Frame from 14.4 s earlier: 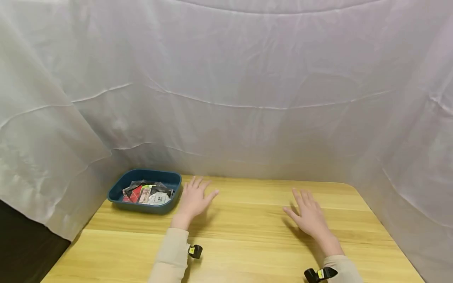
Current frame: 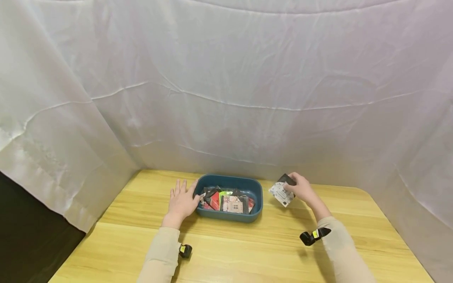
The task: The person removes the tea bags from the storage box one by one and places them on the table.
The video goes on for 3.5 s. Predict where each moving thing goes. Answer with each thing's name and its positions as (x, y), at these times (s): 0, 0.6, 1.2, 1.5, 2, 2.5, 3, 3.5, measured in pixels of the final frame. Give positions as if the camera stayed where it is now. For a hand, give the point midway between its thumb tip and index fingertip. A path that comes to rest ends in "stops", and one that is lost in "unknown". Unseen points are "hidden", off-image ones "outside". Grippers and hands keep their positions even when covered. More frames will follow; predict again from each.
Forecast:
white and black tea bag: (283, 190) (285, 202) (284, 204) (282, 203) stops
right hand: (286, 183) (284, 194) (280, 195) (278, 194) (280, 188) (282, 183) (272, 183) (258, 187)

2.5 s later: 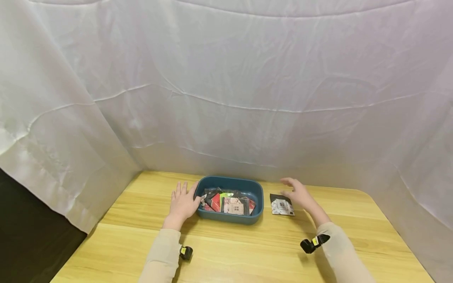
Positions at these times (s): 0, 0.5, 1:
right hand: (282, 185) (273, 185) (259, 188)

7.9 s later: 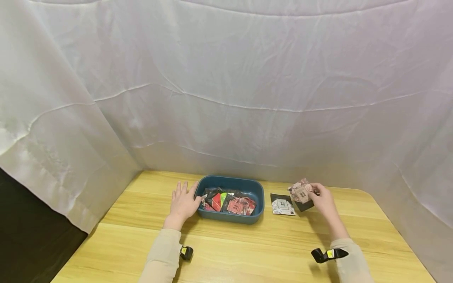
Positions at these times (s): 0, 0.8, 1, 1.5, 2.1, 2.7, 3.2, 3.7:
pale pink and black tea bag: (303, 194) (311, 206) (312, 207) (311, 208) stops
right hand: (310, 190) (322, 200) (323, 201) (326, 201) (325, 194) (306, 183) (286, 181) (266, 184)

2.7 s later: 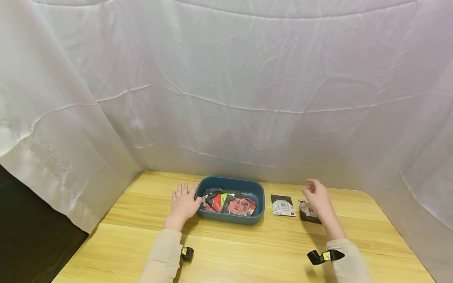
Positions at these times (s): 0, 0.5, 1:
right hand: (306, 184) (287, 182) (266, 184)

